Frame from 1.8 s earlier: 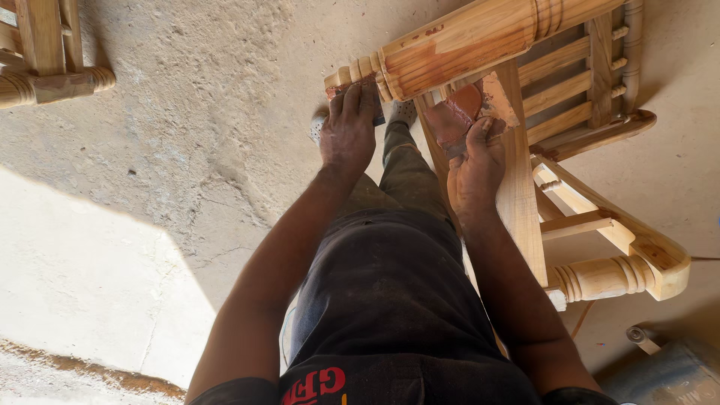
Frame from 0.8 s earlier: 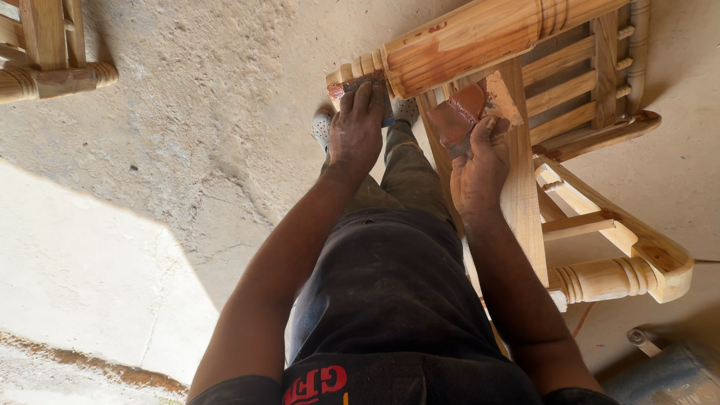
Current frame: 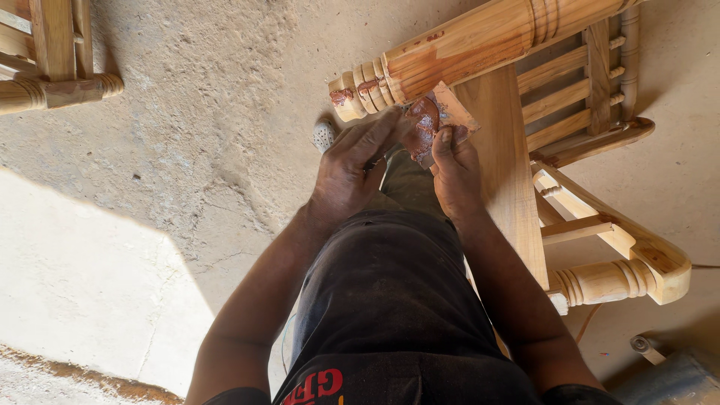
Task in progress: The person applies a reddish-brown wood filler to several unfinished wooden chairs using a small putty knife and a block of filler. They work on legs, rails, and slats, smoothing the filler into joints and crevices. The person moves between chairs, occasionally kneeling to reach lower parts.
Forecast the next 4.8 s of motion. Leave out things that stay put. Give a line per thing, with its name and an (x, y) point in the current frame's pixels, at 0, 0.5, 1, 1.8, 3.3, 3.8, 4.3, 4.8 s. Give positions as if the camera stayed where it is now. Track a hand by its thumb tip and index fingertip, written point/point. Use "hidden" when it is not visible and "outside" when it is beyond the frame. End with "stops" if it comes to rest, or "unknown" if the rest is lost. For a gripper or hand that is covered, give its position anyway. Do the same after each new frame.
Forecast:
dark metal putty scraper: (386, 137) (394, 147) (365, 104) (361, 106) (362, 125) (383, 142) (392, 144) (354, 116)
flat plate loaded with reddish-brown filler: (439, 121) (459, 114) (468, 123) (467, 119) (446, 123) (433, 131) (438, 127) (464, 116)
left hand: (383, 156)/(393, 111) (402, 159)/(404, 138) (377, 121)/(375, 89) (368, 120)/(370, 89) (358, 137)/(361, 117) (387, 159)/(396, 131) (394, 161)/(408, 135) (363, 128)/(360, 97)
right hand: (444, 128)/(429, 140) (472, 115)/(456, 127) (480, 127)/(462, 120) (481, 125)/(463, 116) (464, 126)/(444, 120) (448, 133)/(430, 120) (445, 135)/(429, 139) (476, 123)/(460, 122)

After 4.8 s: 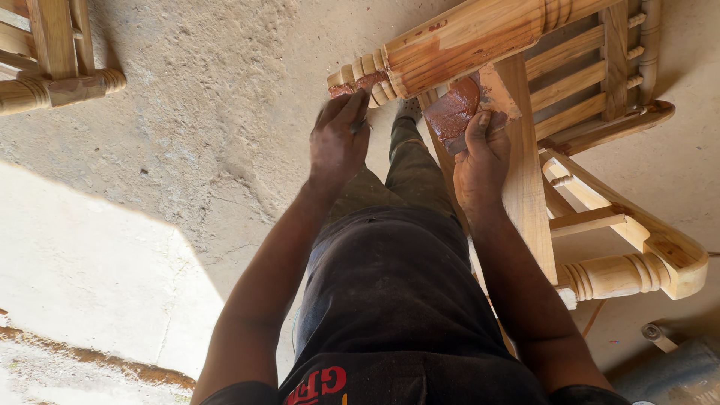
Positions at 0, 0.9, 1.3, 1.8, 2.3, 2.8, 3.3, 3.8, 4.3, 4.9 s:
dark metal putty scraper: (356, 110) (374, 103) (363, 97) (366, 101) (368, 112) (381, 130) (367, 122) (376, 131) (380, 125) (360, 100)
flat plate loaded with reddish-brown filler: (470, 109) (461, 114) (463, 114) (459, 114) (445, 115) (434, 120) (425, 127) (423, 123) (426, 118) (471, 114)
left hand: (366, 123)/(362, 90) (377, 121)/(380, 88) (369, 114)/(374, 84) (375, 119)/(379, 91) (365, 132)/(367, 101) (391, 143)/(399, 117) (365, 131)/(376, 114) (377, 154)/(387, 128) (394, 170)/(390, 130) (374, 112)/(375, 79)
right hand: (482, 116)/(466, 115) (473, 117)/(459, 112) (473, 124)/(460, 115) (472, 121)/(458, 115) (461, 121)/(443, 112) (448, 122)/(430, 106) (443, 130)/(422, 118) (434, 127)/(419, 124) (434, 124)/(421, 127) (480, 117)/(469, 107)

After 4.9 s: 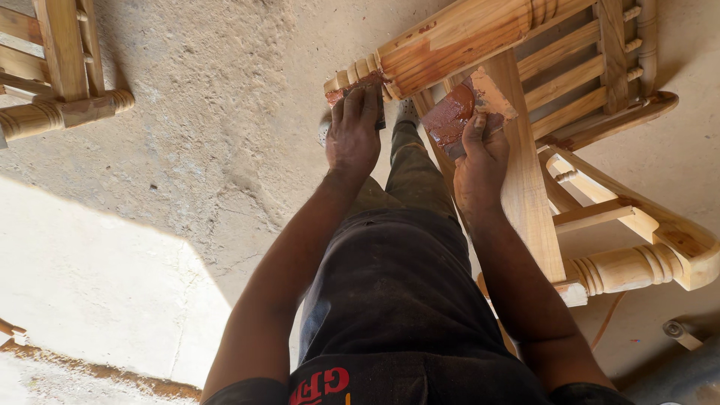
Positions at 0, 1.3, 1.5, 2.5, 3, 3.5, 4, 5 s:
dark metal putty scraper: (359, 105) (329, 99) (330, 111) (435, 101) stops
flat plate loaded with reddish-brown filler: (468, 111) (464, 114) (464, 115) (450, 128) (451, 129) stops
left hand: (373, 116)/(372, 83) (335, 98)/(337, 81) (335, 109)/(338, 91) (371, 131)/(358, 96) (348, 124)/(355, 100) (332, 108)/(345, 95) (335, 102)/(345, 92) (325, 84)/(343, 75)
right hand: (476, 114)/(465, 105) (476, 119)/(462, 110) (474, 116)/(458, 116) (466, 129)/(444, 122) (470, 132)/(450, 123) stops

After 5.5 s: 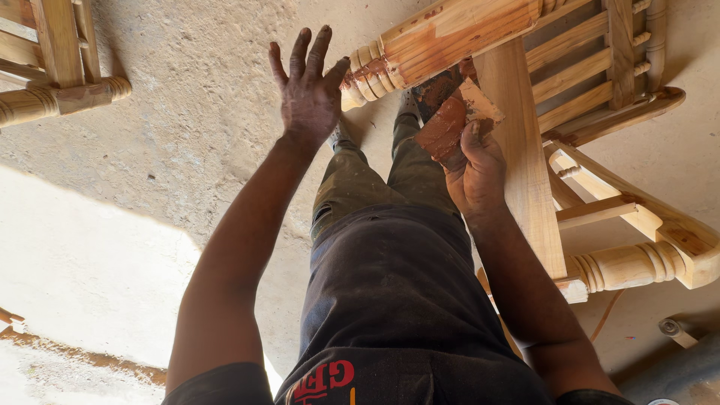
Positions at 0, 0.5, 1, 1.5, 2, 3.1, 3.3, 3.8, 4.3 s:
dark metal putty scraper: (442, 90) (447, 92) (454, 91) (360, 106) (369, 151) (438, 278) (427, 296) (426, 334) (463, 364)
flat plate loaded with reddish-brown filler: (459, 120) (466, 120) (469, 124) (382, 142) (389, 218) (460, 353) (438, 351) (435, 346) (466, 367)
left hand: (330, 77)/(345, 66) (350, 72)/(374, 55) (374, 64)/(381, 40) (331, 106)/(353, 78) (358, 133)/(385, 127) (432, 281)/(454, 257) (421, 294)/(440, 279) (417, 339)/(430, 328) (443, 357)/(467, 374)
right hand: (476, 124)/(454, 115) (485, 123)/(463, 108) (486, 126)/(466, 107) (397, 142)/(382, 138) (400, 230)/(396, 206) (463, 365)/(463, 354) (442, 363)/(443, 350) (440, 359)/(443, 342) (474, 377)/(472, 359)

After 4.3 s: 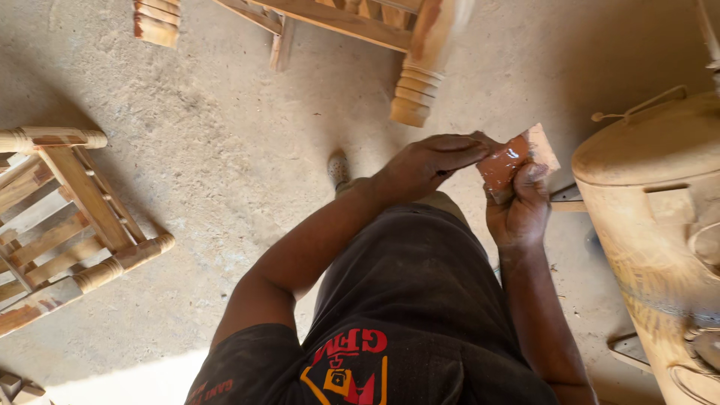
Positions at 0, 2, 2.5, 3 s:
dark metal putty scraper: (481, 144) (401, 88) (408, 83) (409, 83)
left hand: (462, 165)/(493, 147) (406, 87)/(414, 68) stops

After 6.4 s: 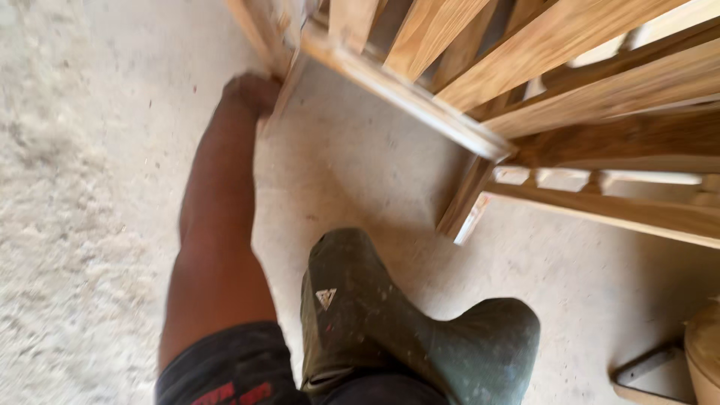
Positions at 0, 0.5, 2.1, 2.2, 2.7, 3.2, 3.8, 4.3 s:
dark metal putty scraper: hidden (346, 194) (409, 236) (411, 236) (441, 274) outside outside outside
left hand: (276, 99)/(278, 99) (346, 192)/(352, 177) (407, 236)/(417, 223) (408, 233)/(418, 220) (437, 272)/(446, 253) outside outside outside

